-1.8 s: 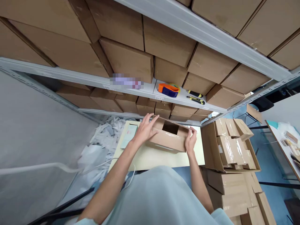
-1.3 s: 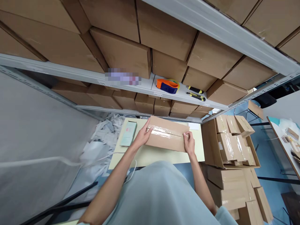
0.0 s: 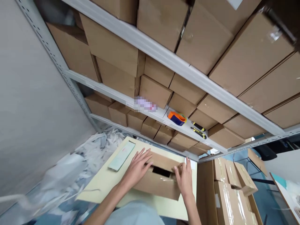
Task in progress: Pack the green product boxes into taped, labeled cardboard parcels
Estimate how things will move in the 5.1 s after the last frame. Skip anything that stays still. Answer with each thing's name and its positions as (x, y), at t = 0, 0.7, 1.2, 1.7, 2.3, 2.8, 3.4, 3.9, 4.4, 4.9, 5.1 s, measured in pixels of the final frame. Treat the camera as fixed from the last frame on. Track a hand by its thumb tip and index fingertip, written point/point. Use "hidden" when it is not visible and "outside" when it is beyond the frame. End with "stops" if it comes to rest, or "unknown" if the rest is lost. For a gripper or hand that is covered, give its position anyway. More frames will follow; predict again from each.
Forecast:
brown cardboard shipping box: (159, 176) (152, 169) stops
orange and blue tape dispenser: (177, 118) (173, 117) (176, 120) (178, 158) (170, 171) (175, 181) (177, 200) (182, 171) (174, 171) (174, 172) (171, 174)
left hand: (151, 161)/(154, 156) (173, 134)/(178, 129) (159, 147)/(163, 141) (158, 177)/(165, 170) (119, 195)/(124, 177) (124, 193)/(133, 201) unknown
right hand: (176, 167)/(178, 168) (175, 122)/(177, 117) (174, 126)/(175, 124) (167, 175)/(167, 164) (160, 184)/(159, 186) (169, 186)/(161, 187) (171, 217)/(178, 214) (179, 177)/(183, 179) (172, 174)/(177, 176) (171, 173)/(177, 180) (168, 176)/(174, 182)

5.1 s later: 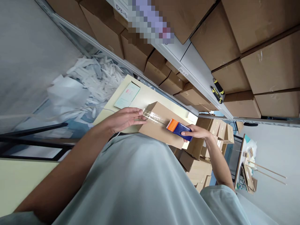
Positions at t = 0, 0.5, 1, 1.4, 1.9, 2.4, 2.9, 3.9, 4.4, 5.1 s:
brown cardboard shipping box: (162, 124) (161, 125) (165, 127) (168, 126) (166, 125) (162, 124) (161, 123) (168, 127) (170, 130) (170, 130)
orange and blue tape dispenser: (179, 129) (176, 132) (176, 133) (182, 135) (204, 149) (204, 145) (201, 144) (200, 137) (209, 85) (202, 71)
left hand: (146, 113)/(142, 115) (147, 116)/(141, 117) (152, 116)/(149, 114) (153, 114)/(151, 112) (150, 115)/(148, 111) (150, 116)/(146, 110) (150, 116)/(147, 111) (158, 118)/(154, 105) (203, 104)/(210, 94) (182, 103)/(184, 91)
right hand: (181, 135)/(184, 138) (176, 138)/(180, 141) (177, 140)/(181, 142) (184, 142)/(187, 144) (208, 154)/(208, 159) (209, 150)/(208, 154) (206, 149)/(202, 151) (198, 141)/(199, 140) (209, 98)/(209, 93) (207, 83)/(209, 76)

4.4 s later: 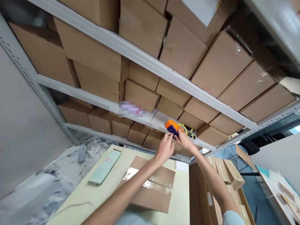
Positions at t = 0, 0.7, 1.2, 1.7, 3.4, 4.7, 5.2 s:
brown cardboard shipping box: (149, 184) (149, 184) (152, 180) (153, 181) (154, 181) (152, 177) (152, 178)
orange and blue tape dispenser: (174, 128) (168, 122) stops
left hand: (172, 143)/(175, 133) (157, 149)/(157, 140) (130, 182)/(126, 172) (145, 179)/(128, 180) (138, 173)/(135, 169) (140, 158)/(139, 162) (126, 180)/(122, 181)
right hand: (175, 136)/(175, 133) (172, 127)/(173, 123) (177, 195)/(178, 187) (166, 181)/(175, 184) (177, 176)/(174, 175) (182, 170)/(174, 174) (176, 185)/(170, 186)

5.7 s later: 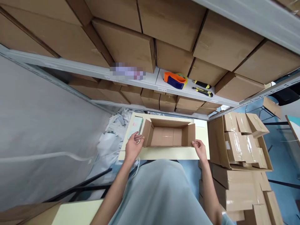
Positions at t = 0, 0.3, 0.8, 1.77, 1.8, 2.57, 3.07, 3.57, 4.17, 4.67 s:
brown cardboard shipping box: (168, 135) (169, 134) (171, 144) outside outside outside outside outside outside outside
left hand: (143, 136)/(139, 131) (142, 139)/(138, 135) (141, 148)/(141, 140) outside outside outside outside outside outside outside
right hand: (192, 140)/(194, 141) (192, 140)/(192, 143) (191, 152)/(193, 154) outside outside outside outside outside outside outside

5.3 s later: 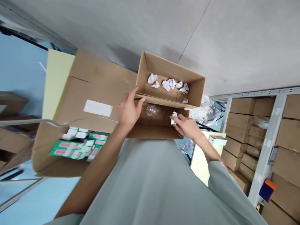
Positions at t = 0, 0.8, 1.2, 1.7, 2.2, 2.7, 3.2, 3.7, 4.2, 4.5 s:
brown cardboard shipping box: (157, 120) (161, 119) (162, 119) (158, 119) (160, 120) (157, 119) (157, 125) (181, 157) (205, 188) (209, 187)
clear crumpled plastic wrap: (152, 111) (152, 111) (152, 111) (152, 111) (155, 115) (163, 117) (160, 125) (181, 160) (204, 180) (207, 181)
crumpled white paper ball: (174, 118) (161, 122) (161, 122) (161, 122) (161, 122) (161, 122) (160, 126) (174, 158) (193, 175) (196, 176)
crumpled white paper ball: (166, 85) (165, 84) (170, 80) (145, 114) (144, 116) (144, 116) (145, 119) (166, 144) (193, 161) (197, 163)
left hand: (144, 98)/(137, 87) (141, 98)/(136, 87) (141, 98)/(137, 87) (140, 98)/(138, 87) (141, 98)/(137, 88) (143, 100)/(130, 84) (133, 136)/(130, 128) (156, 158)/(160, 150) (201, 183)/(206, 176) (210, 183)/(213, 175)
right hand: (175, 125)/(170, 117) (165, 88)/(163, 81) (164, 84)/(167, 74) (150, 116)/(151, 108) (157, 118)/(152, 112) (183, 131)/(188, 128) (181, 147)/(178, 148) (196, 197)/(186, 193) (211, 221)/(201, 215) (214, 219)/(204, 213)

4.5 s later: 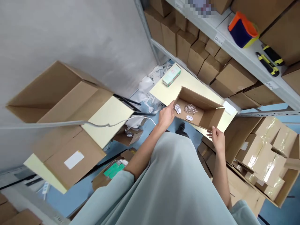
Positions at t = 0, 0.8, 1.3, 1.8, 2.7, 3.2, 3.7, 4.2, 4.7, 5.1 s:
brown cardboard shipping box: (197, 111) (195, 99) (194, 99) (194, 99) (194, 99) (194, 99) (194, 99) (194, 99) (192, 100) (185, 101)
green product box: (172, 75) (172, 75) (172, 75) (179, 79) (198, 90) (192, 98) (191, 98) (192, 93) (193, 95) (182, 100)
clear crumpled plastic wrap: (190, 109) (193, 98) (193, 96) (193, 96) (193, 96) (193, 96) (193, 96) (193, 96) (193, 97) (187, 99)
crumpled white paper ball: (189, 117) (190, 108) (188, 108) (188, 108) (188, 108) (188, 108) (188, 108) (188, 108) (187, 109) (182, 112)
crumpled white paper ball: (178, 109) (182, 98) hidden hidden hidden hidden hidden hidden hidden hidden
left hand: (171, 109)/(174, 100) (176, 83)/(176, 80) (172, 83)/(165, 72) unknown
right hand: (213, 125)/(209, 131) (212, 111)/(213, 112) (193, 95)/(199, 100) (198, 99)/(203, 105) (211, 92)/(214, 94) (197, 101)/(200, 102) (196, 95)/(196, 98) (215, 109)/(214, 114) (209, 116)/(207, 119) (204, 117)/(201, 120)

